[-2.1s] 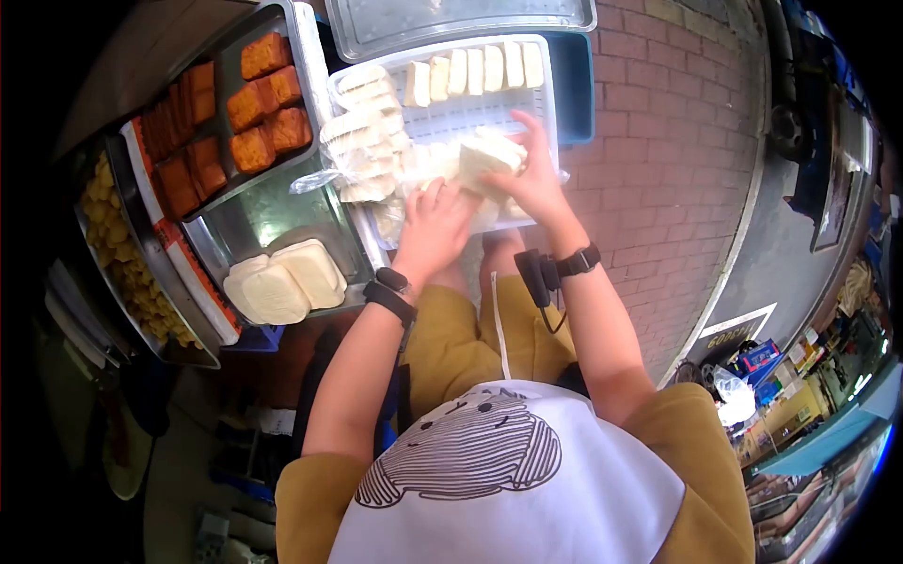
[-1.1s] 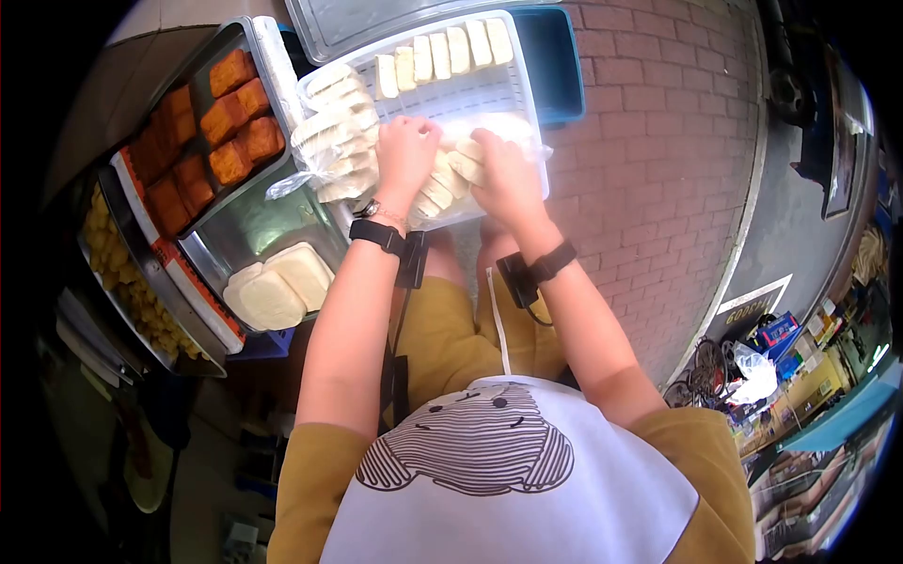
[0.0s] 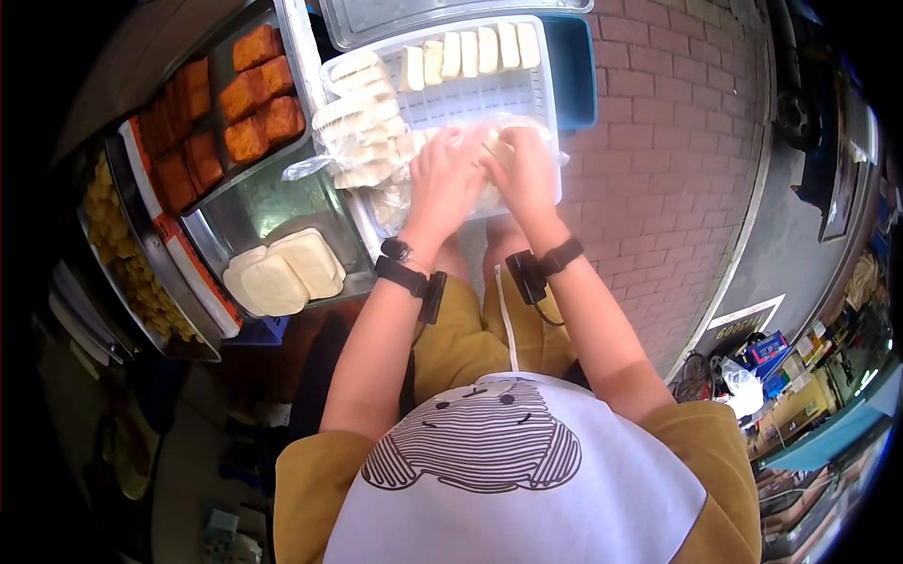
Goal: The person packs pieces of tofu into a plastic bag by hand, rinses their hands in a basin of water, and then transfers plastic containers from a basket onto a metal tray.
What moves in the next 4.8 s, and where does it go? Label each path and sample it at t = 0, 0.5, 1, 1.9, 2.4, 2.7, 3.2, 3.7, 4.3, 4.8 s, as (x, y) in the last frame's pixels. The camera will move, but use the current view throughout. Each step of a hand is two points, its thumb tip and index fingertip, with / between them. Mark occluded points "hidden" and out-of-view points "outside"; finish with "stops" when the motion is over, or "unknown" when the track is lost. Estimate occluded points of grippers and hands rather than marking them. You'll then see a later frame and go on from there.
stack of white tofu slices: (487, 152) (453, 175) (453, 175) (453, 175) (453, 175) (453, 175) (453, 175) (453, 175) (453, 175) hidden
clear plastic bag: (473, 142) (467, 163) (461, 174) (455, 190) (467, 167) (453, 154) (458, 143) (461, 143) (459, 155) (451, 151)
left hand: (479, 162)/(479, 130) (435, 187)/(395, 164) (408, 224)/(392, 233) (363, 245)/(346, 241) (440, 170)/(462, 174) (404, 143)/(411, 147) (445, 128)/(425, 130) (462, 152)/(466, 132) (446, 143)/(448, 134) (445, 154)/(442, 148)
right hand: (487, 160)/(508, 126) (529, 153)/(538, 147) (546, 147)/(555, 142) (548, 173)/(553, 142) (492, 183)/(471, 158) (485, 147)/(472, 154) (459, 157)/(451, 154) (468, 158)/(477, 141) (467, 157)/(480, 138) (463, 158)/(462, 144)

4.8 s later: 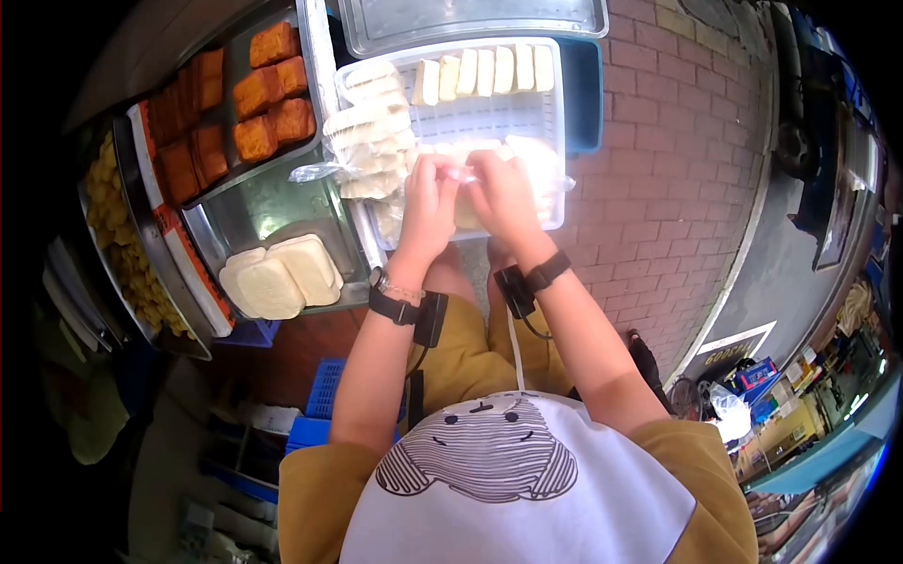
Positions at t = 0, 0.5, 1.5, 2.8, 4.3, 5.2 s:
stack of white tofu slices: hidden hidden hidden (449, 150) (483, 105) hidden
clear plastic bag: (461, 169) (461, 166) (461, 170) (451, 169) (491, 116) hidden
left hand: (455, 172)/(453, 166) (452, 169)/(447, 165) (457, 174)/(453, 171) (447, 196)/(445, 182) (446, 140)/(445, 129) unknown
right hand: (473, 177)/(474, 163) (473, 166)/(471, 144) (474, 174)/(465, 158) (471, 191)/(466, 182) (533, 127)/(533, 114) unknown

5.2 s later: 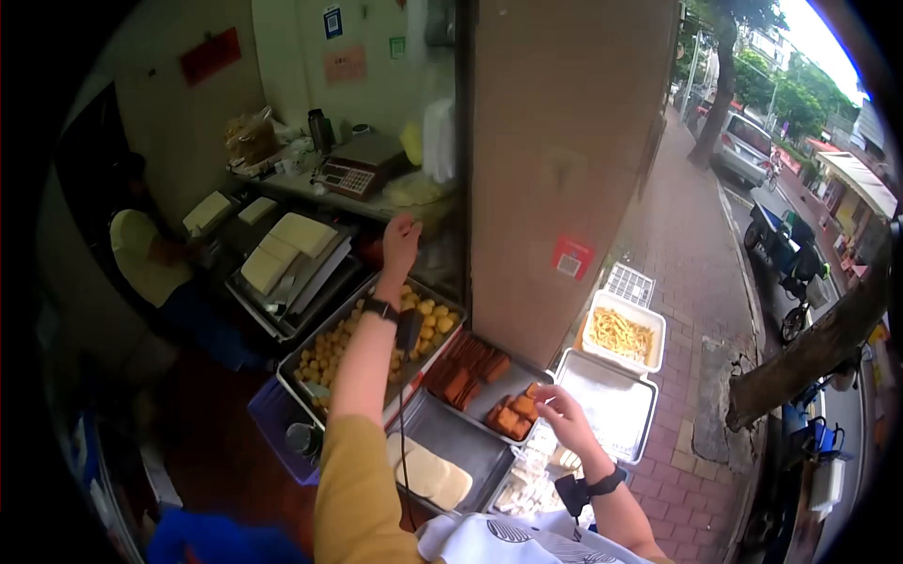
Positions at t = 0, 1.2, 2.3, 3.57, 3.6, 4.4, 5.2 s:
clear plastic bag: hidden (538, 439) (612, 500) (579, 514) (579, 512) (577, 511) (591, 492)
left hand: (422, 218)/(412, 212) (541, 487)/(546, 466) (605, 501)/(606, 471) (587, 489)/(586, 485) (586, 486)/(584, 486) (573, 501)/(560, 511) (564, 483)/(565, 468)
right hand: (537, 402)/(536, 392) (534, 429)/(544, 420) (618, 500)/(634, 491) (598, 489)/(595, 484) (599, 486)/(592, 488) (584, 523)/(596, 495) (622, 487)/(633, 487)

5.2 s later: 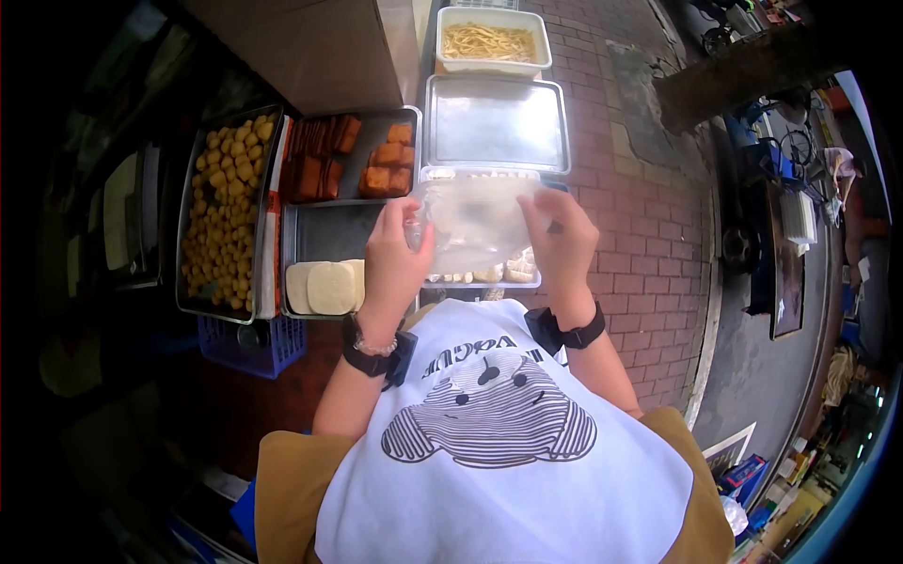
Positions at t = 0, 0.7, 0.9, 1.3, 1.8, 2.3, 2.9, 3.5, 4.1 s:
clear plastic bag: (474, 226) (426, 198) (425, 213) (448, 235) (453, 251) (451, 242) (440, 252) (454, 244) (484, 228)
left hand: (430, 227)/(417, 205) (384, 199)/(372, 186) (375, 211)/(357, 199) (414, 238)/(398, 216) (390, 235)/(399, 219) (407, 225)/(400, 221) (386, 233)/(380, 227) (411, 238)/(410, 218) (452, 236)/(467, 228)
right hand: (521, 203)/(538, 198) (486, 200)/(487, 192) (490, 208)/(488, 197) (478, 222)/(499, 222) (525, 217)/(522, 215) (498, 225)/(497, 213) (487, 238)/(493, 244) (496, 240)/(491, 230) (508, 241)/(515, 210)

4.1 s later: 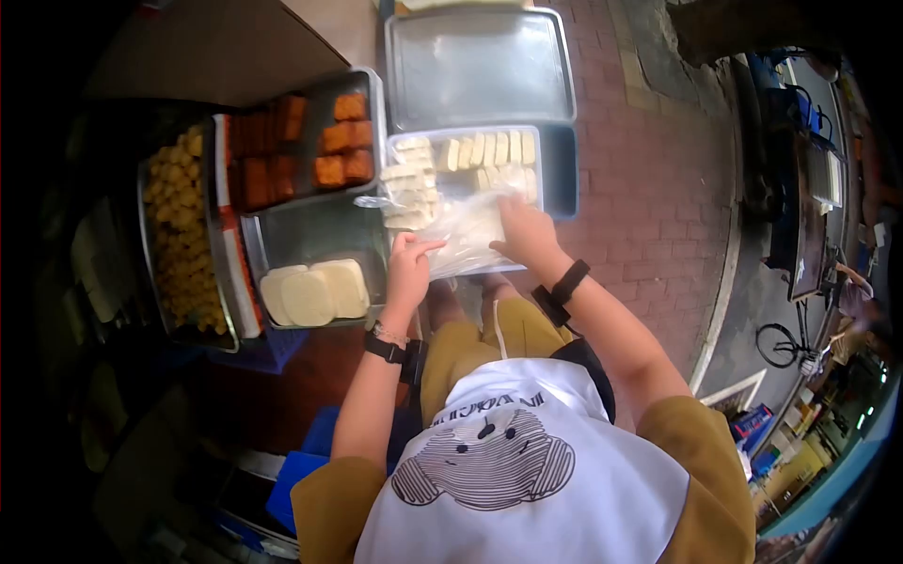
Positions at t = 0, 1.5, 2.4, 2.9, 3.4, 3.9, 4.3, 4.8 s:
clear plastic bag: (464, 230) (445, 241) (437, 241) (445, 239) (442, 241) (449, 226) (443, 219) (444, 228)
stack of white tofu slices: (471, 151) (471, 151) (452, 149) (453, 150) (454, 150) (482, 198) (452, 227) (459, 212)
left hand: (423, 247)/(440, 234) (442, 259)/(424, 241) (433, 263)/(420, 240) (442, 261)/(429, 238) (441, 261)/(428, 238) (439, 251)/(427, 225) (438, 243)/(427, 222) (438, 258)/(423, 217)
right hand: (497, 241)/(503, 200) (441, 149)/(481, 124) (434, 157)/(465, 117) (434, 157)/(471, 119) (438, 150)/(477, 118) (483, 191)/(479, 163) (449, 232)/(455, 200) (452, 225)/(476, 190)

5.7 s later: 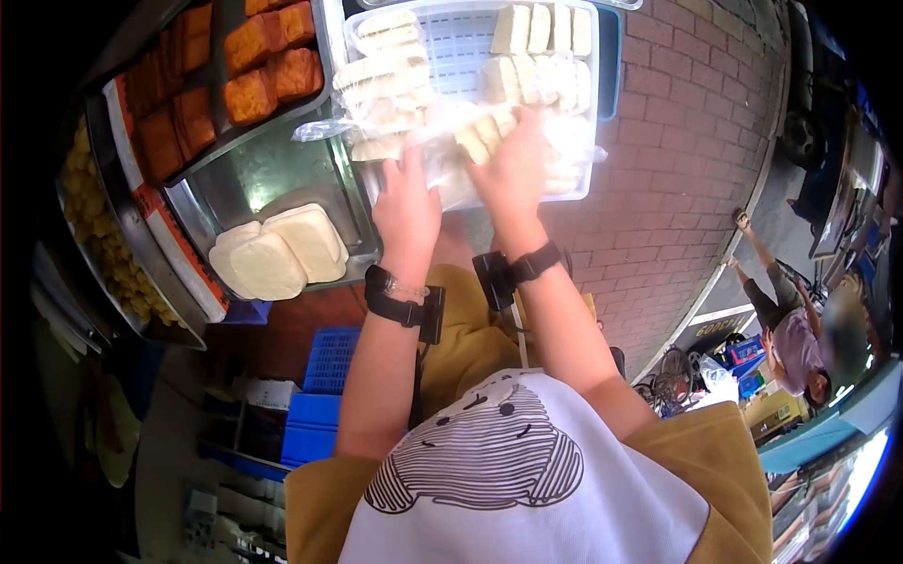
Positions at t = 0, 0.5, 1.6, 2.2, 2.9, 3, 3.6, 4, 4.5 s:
clear plastic bag: (447, 152) (457, 138) (484, 164) (472, 164) (450, 141) (449, 141) (443, 141) stops
stack of white tofu slices: (487, 134) (484, 144) (502, 144) (509, 141) (509, 141) (509, 141) hidden hidden hidden
left hand: (431, 188)/(412, 137) (487, 182)/(437, 127) (449, 195)/(435, 154) (425, 192)/(413, 150) (409, 193)/(418, 172) (408, 186)/(412, 179) (418, 179)/(411, 162) (422, 181)/(412, 164) (391, 158)/(390, 137)
right hand: (475, 148)/(519, 106) (502, 162)/(507, 102) (527, 136)/(522, 129) (536, 146)/(545, 127) (482, 188)/(485, 176) (490, 191)/(494, 179) (471, 125)/(470, 113) (492, 28)/(557, 2) (499, 27)/(530, 4)

